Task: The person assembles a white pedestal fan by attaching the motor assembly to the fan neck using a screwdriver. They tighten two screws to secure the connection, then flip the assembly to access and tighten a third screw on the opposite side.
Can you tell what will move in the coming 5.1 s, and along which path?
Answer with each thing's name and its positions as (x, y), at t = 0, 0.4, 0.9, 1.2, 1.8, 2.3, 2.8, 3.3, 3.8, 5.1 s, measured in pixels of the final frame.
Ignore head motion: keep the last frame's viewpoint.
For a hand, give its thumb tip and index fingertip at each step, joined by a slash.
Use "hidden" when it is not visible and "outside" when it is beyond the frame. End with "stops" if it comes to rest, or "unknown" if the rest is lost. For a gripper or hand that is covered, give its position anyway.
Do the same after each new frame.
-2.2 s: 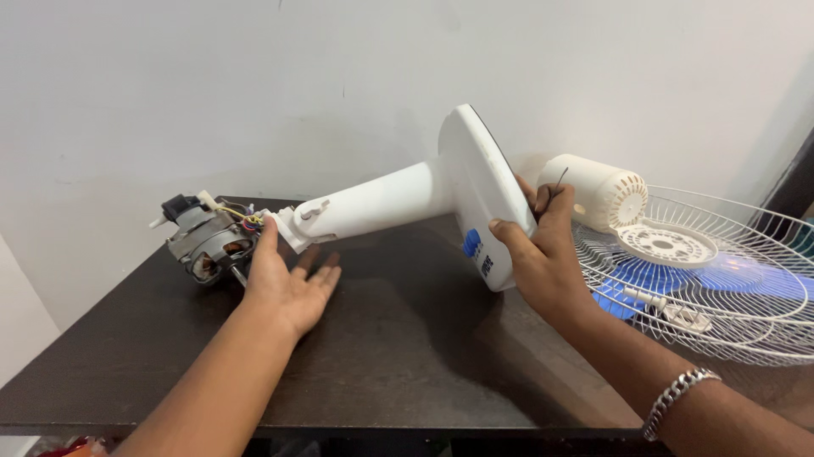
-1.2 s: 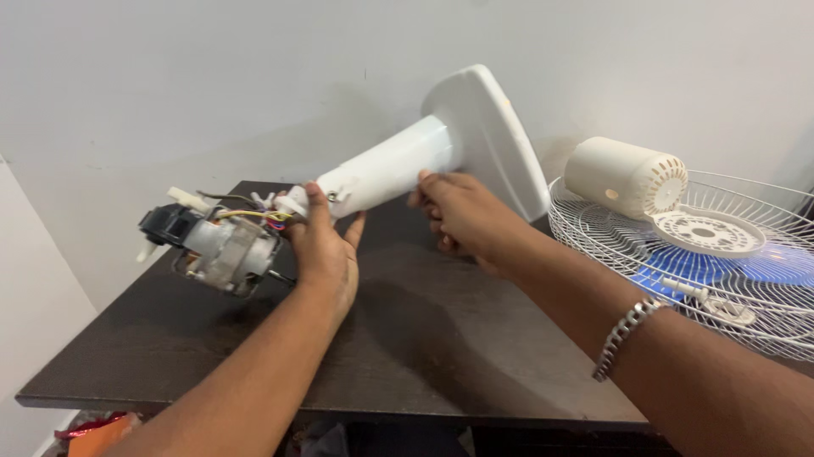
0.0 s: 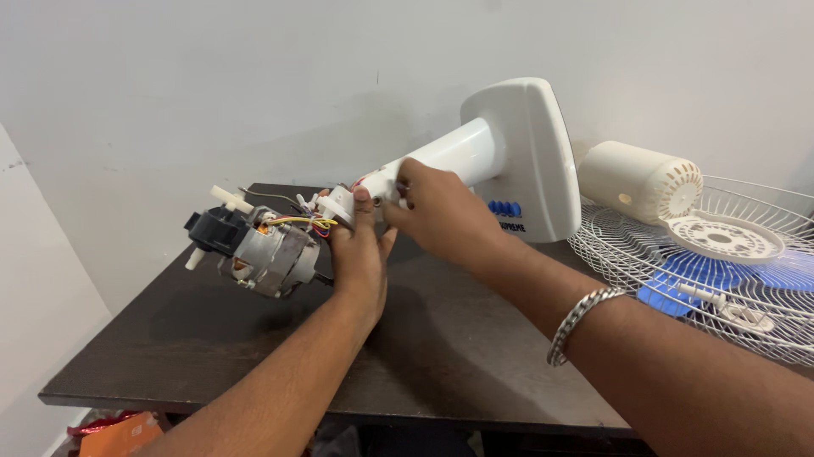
white fan stand with base: (458, 155) (460, 156) (467, 158) (468, 161) (463, 157) (468, 157) (471, 158) (477, 160) (480, 154) (510, 180)
white plastic wing knob: (388, 190) (387, 197) (393, 196) (389, 200) (385, 196) (383, 203) (387, 199) (394, 195) (406, 168) (715, 280)
left hand: (356, 191)/(351, 181) (352, 191)/(343, 184) (356, 191)/(355, 180) (359, 191)/(359, 183) (348, 193)/(357, 188) (351, 190)/(364, 185) (352, 192)/(360, 185) (356, 193)/(368, 184) (352, 193)/(357, 190) (368, 194)/(376, 191)
right hand: (386, 203)/(405, 190) (398, 181)/(415, 225) (399, 209)/(408, 186) (379, 184)/(400, 223) (383, 221)/(397, 188) (390, 198)/(377, 189) (391, 205)/(393, 188) (374, 209)/(411, 194) (410, 180)/(401, 156) (692, 241)/(720, 242)

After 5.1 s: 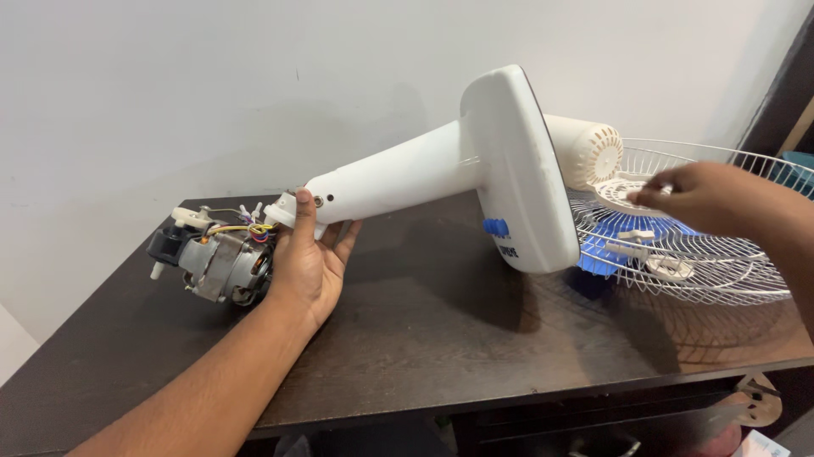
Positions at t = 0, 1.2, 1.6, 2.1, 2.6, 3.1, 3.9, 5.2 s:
white fan stand with base: (445, 163) (435, 161) (439, 159) (460, 155) (326, 82) (216, 143) (211, 185) (228, 187)
metal fan motor with wires: (219, 263) (219, 263) (219, 263) (206, 228) (335, 238) (438, 245) stops
small blue screwdriver: hidden hidden hidden hidden hidden (455, 224) (416, 202) (422, 184)
left hand: (300, 193)/(315, 188) (363, 240)/(362, 264) (359, 238)/(332, 158) (354, 220)/(343, 167) (358, 152)/(354, 117) (336, 151)/(369, 163) (351, 172)/(367, 172) (377, 171)/(391, 167)
right hand: (624, 201)/(650, 198) (500, 161)/(518, 148) (500, 159)/(520, 148) (577, 116)/(547, 147) (549, 110)/(513, 147) (464, 226)/(460, 246) (413, 203)/(389, 215) (422, 185)/(411, 202)

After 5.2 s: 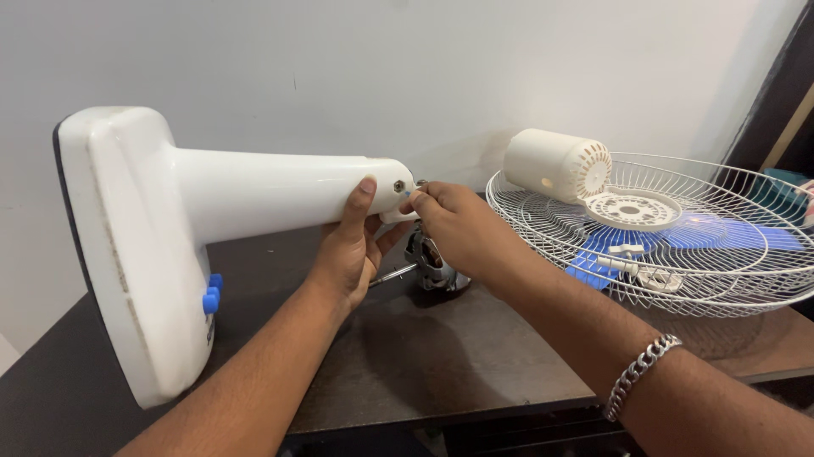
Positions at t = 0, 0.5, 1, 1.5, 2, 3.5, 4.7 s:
white fan stand with base: (214, 197) (206, 204) (197, 206) (204, 201) (202, 204) stops
small blue screwdriver: (415, 194) (416, 194) (408, 199) (408, 198) (401, 191) (415, 205) (417, 214)
left hand: (369, 181)/(382, 176) (390, 216)/(399, 192) (372, 202)/(379, 190) (374, 188)/(387, 187) stops
right hand: (415, 195)/(403, 212) (412, 194)/(408, 218) (416, 193)/(409, 224) (414, 195)/(412, 206) (408, 192)/(417, 201) (417, 194)/(397, 209) (405, 197)/(395, 215)

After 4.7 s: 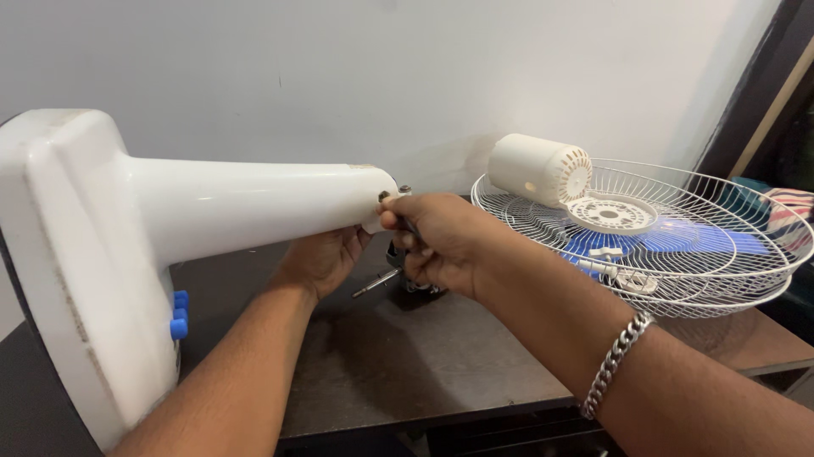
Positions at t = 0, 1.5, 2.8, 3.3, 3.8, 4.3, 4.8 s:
white fan stand with base: (181, 209) (178, 212) (180, 208) (185, 186) (171, 189) (151, 193) (178, 194)
metal fan motor with wires: (410, 272) (410, 272) (410, 272) (410, 272) (411, 248) (397, 236) (410, 228)
small blue screwdriver: (402, 218) (402, 198) (396, 198) (381, 186) (364, 174) (402, 194) (399, 204)
left hand: (360, 197)/(368, 188) (359, 198)/(365, 190) (358, 198)/(367, 191) (329, 181)/(359, 178) (315, 167)/(325, 176) (291, 182)/(313, 188) (310, 208)/(328, 218)
right hand: (390, 201)/(380, 218) (396, 201)/(395, 211) (398, 201)/(410, 199) (389, 180)/(397, 201) (364, 172)/(373, 178) (377, 260)/(416, 206) (402, 241)/(416, 191)

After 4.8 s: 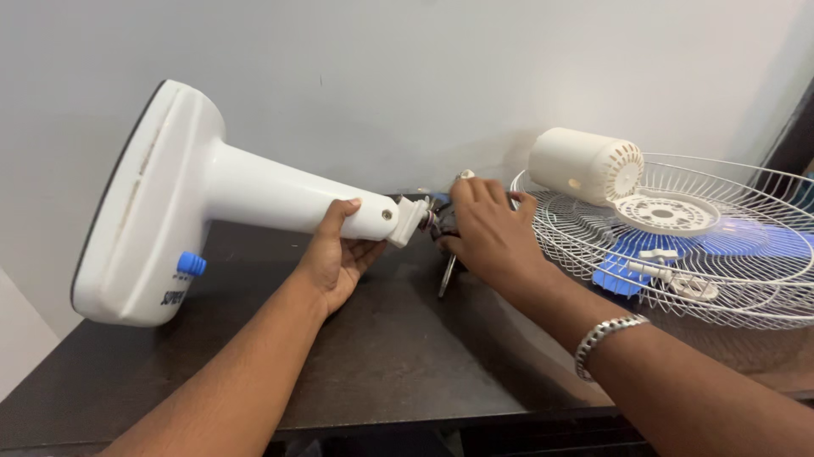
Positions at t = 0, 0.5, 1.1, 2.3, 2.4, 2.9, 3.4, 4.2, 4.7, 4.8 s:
metal fan motor with wires: (452, 222) (463, 265) stops
small blue screwdriver: (440, 199) (432, 205) (411, 214) (414, 213) (415, 212) (412, 211) (404, 212) (408, 194) (410, 202) (407, 208)
left hand: (354, 201)/(370, 212) (366, 206)/(380, 209) (369, 206)/(384, 207) (371, 207)/(388, 208) (370, 206)/(387, 208) (370, 206)/(387, 208) (372, 205)/(389, 206) (364, 201)/(386, 205) stops
right hand: (442, 236)/(458, 186) (440, 209)/(434, 237) (424, 216)/(410, 241) (426, 209)/(433, 214) (425, 210)/(432, 214) (419, 204)/(427, 202) (414, 215)/(413, 203) (406, 209)/(398, 197) (410, 203)/(402, 203) (410, 201)/(404, 204)

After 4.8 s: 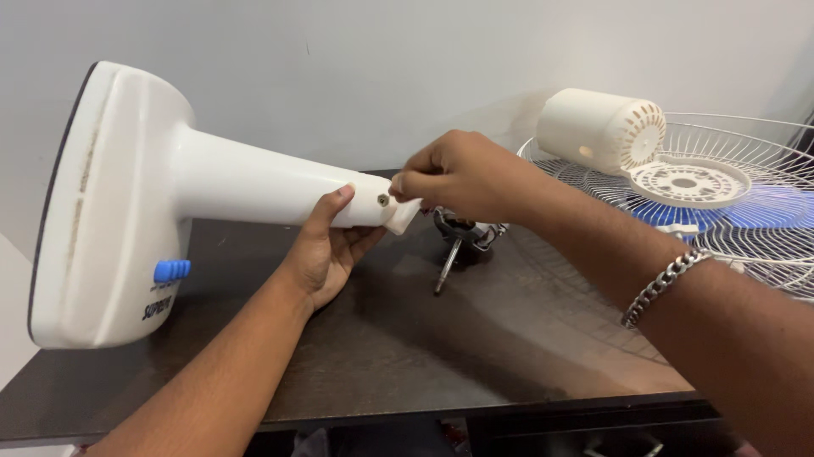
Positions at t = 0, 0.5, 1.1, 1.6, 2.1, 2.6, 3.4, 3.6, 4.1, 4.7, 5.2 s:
left hand: (344, 187)/(372, 189) (359, 189)/(377, 182) (360, 191)/(375, 185) (363, 187)/(377, 185) (364, 188)/(377, 185) (366, 188)/(376, 183) (363, 191)/(377, 183) (360, 190)/(380, 184) (367, 191)/(381, 186) stops
right hand: (400, 182)/(395, 186) (417, 198)/(418, 212) (402, 199)/(423, 202) (429, 200)/(435, 195) (412, 189)/(405, 211) (425, 194)/(434, 201) (401, 211)/(410, 194) (410, 186)/(426, 208) (429, 199)/(423, 193) (426, 193)/(432, 196) (422, 197)/(436, 200)

